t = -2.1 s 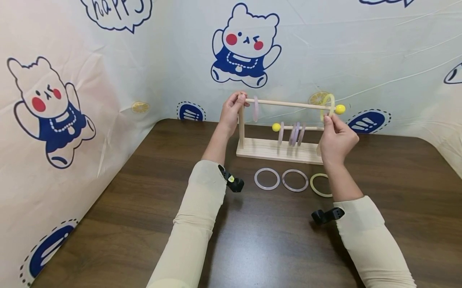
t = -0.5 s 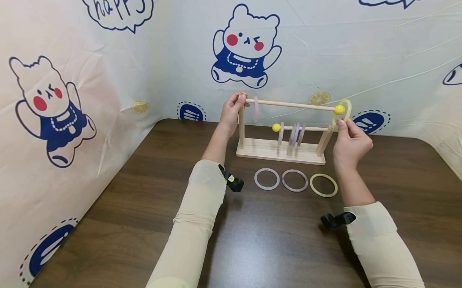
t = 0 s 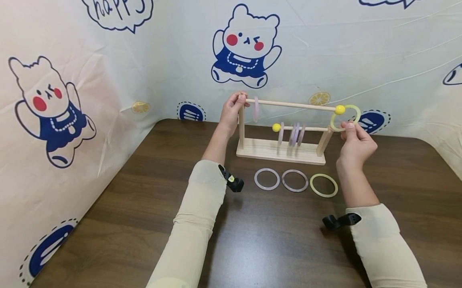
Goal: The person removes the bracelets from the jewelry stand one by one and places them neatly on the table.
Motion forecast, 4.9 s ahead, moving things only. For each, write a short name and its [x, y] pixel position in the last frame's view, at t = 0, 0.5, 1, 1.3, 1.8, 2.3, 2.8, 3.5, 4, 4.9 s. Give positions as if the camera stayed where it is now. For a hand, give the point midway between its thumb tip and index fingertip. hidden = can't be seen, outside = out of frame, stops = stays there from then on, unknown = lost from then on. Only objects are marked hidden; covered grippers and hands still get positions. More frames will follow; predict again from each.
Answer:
yellow bracelet: [346, 118] [346, 123] [344, 129] [342, 133] [342, 137] [342, 143] [346, 148] [352, 155] [354, 160] [353, 175]
right hand: [342, 120] [348, 124] [349, 127] [348, 130] [347, 134] [346, 139] [349, 144] [355, 150] [357, 154] [356, 168]

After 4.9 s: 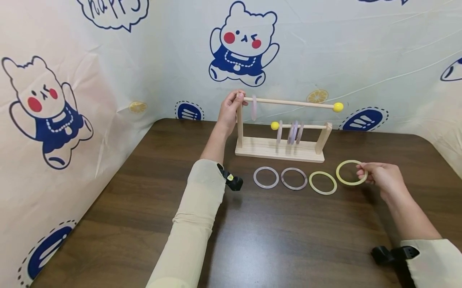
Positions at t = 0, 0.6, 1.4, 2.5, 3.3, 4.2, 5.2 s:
yellow bracelet: [352, 173] [353, 180] [353, 184] stops
right hand: [354, 166] [352, 174] [356, 180] [358, 181] [339, 159] [312, 147] [289, 129]

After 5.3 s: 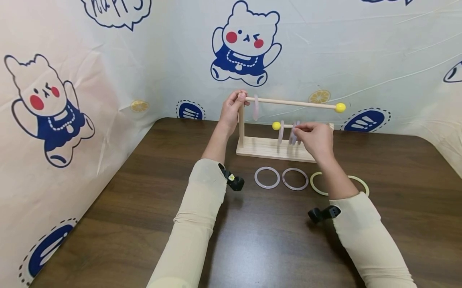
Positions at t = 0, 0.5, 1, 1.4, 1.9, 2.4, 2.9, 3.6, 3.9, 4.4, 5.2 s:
pale pink bracelet: [256, 107] [256, 107] [256, 107] [256, 107] [256, 107] [256, 107] [259, 107] [265, 106] [268, 106] [271, 105] [275, 105]
right hand: [289, 128] [282, 121] [271, 111] [257, 110] [248, 110] [248, 109] [250, 108] [255, 108] [258, 107] [262, 107] [269, 107]

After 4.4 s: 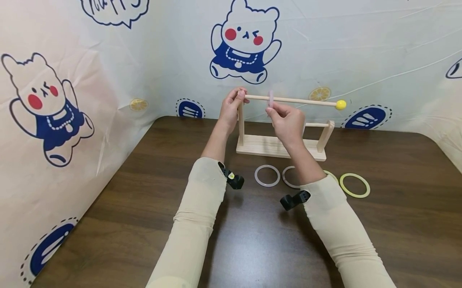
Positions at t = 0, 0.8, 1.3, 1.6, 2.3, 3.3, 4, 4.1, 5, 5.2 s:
pale pink bracelet: [271, 103] [274, 103] [279, 102] [281, 102] [287, 101] [296, 100] [307, 100] [307, 100] [311, 100] [312, 101]
right hand: [261, 105] [268, 104] [273, 104] [276, 105] [282, 105] [292, 103] [302, 103] [302, 104] [306, 104] [307, 104]

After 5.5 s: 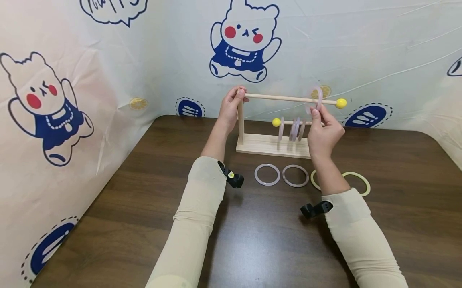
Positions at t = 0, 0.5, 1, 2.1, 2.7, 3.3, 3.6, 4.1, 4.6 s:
pale pink bracelet: [315, 99] [319, 100] [324, 99] [330, 101] [340, 100] [342, 100] [342, 102] [344, 102] [349, 104]
right hand: [310, 104] [315, 105] [320, 105] [324, 106] [332, 103] [336, 105] [336, 106] [339, 106] [343, 108]

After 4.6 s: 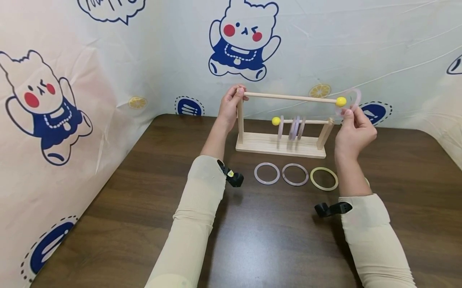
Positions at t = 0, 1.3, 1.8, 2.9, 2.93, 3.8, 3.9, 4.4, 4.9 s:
pale pink bracelet: [349, 103] [359, 115] [358, 121] [357, 132] [357, 132] [362, 141] [362, 142] [366, 148] [365, 151]
right hand: [343, 107] [363, 115] [363, 120] [361, 129] [361, 129] [367, 140] [368, 141] [372, 146] [371, 149]

